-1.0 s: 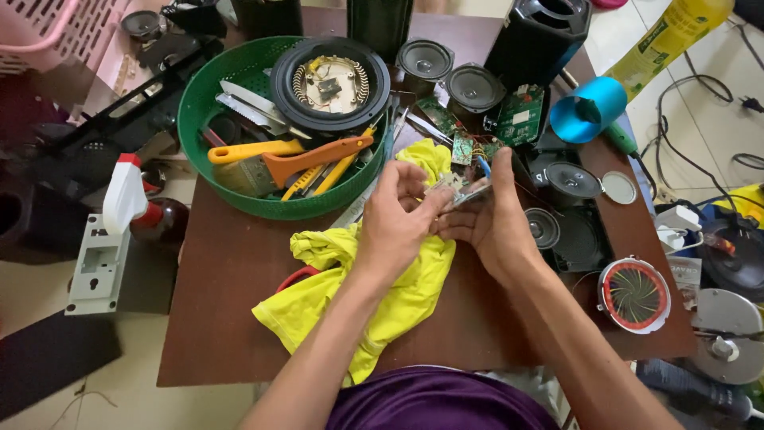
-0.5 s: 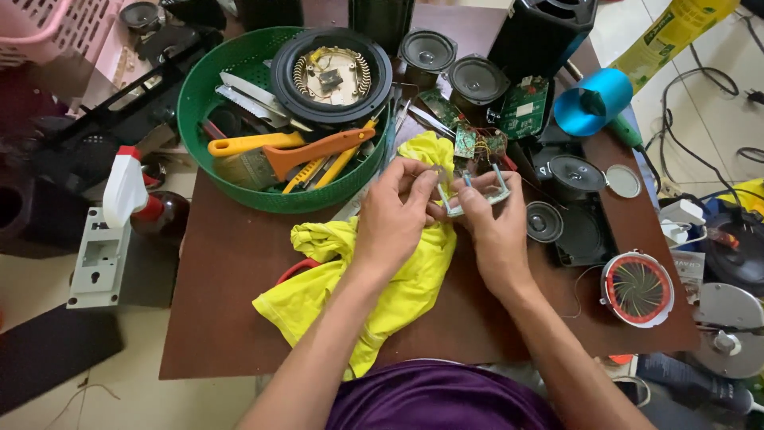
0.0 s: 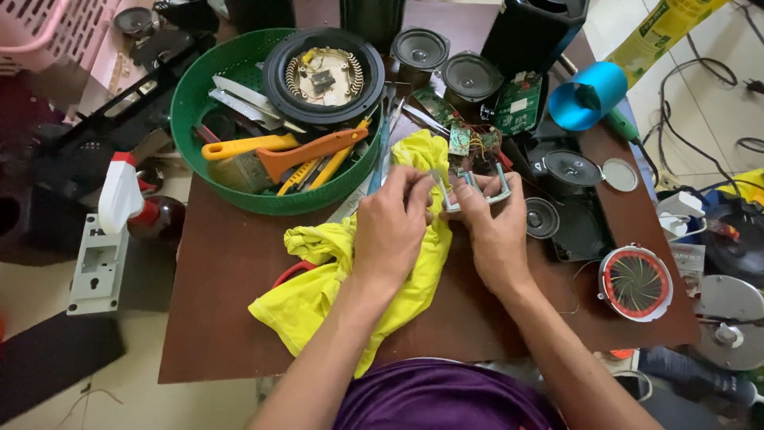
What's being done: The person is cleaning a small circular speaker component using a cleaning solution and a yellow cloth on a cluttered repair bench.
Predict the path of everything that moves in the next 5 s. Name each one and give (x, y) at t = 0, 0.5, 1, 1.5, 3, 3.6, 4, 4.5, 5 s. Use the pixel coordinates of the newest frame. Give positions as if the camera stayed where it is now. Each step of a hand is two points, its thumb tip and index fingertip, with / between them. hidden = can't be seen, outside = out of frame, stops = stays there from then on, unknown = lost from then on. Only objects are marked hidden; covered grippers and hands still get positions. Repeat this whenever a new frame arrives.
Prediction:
left hand: (432, 182)/(432, 188) (429, 185)/(435, 189) (429, 181)/(435, 184) (432, 185)/(438, 190) (436, 188)/(439, 194) (441, 193)/(441, 200) (432, 185)/(432, 198) (436, 196)/(435, 205) (439, 197)/(437, 204)
right hand: (461, 184)/(482, 191) (455, 197)/(489, 195) (457, 196)/(487, 197) (457, 196)/(486, 200) (450, 197)/(485, 202) (461, 187)/(485, 194) (450, 196)/(483, 202) (449, 192)/(483, 200) (454, 190)/(485, 199)

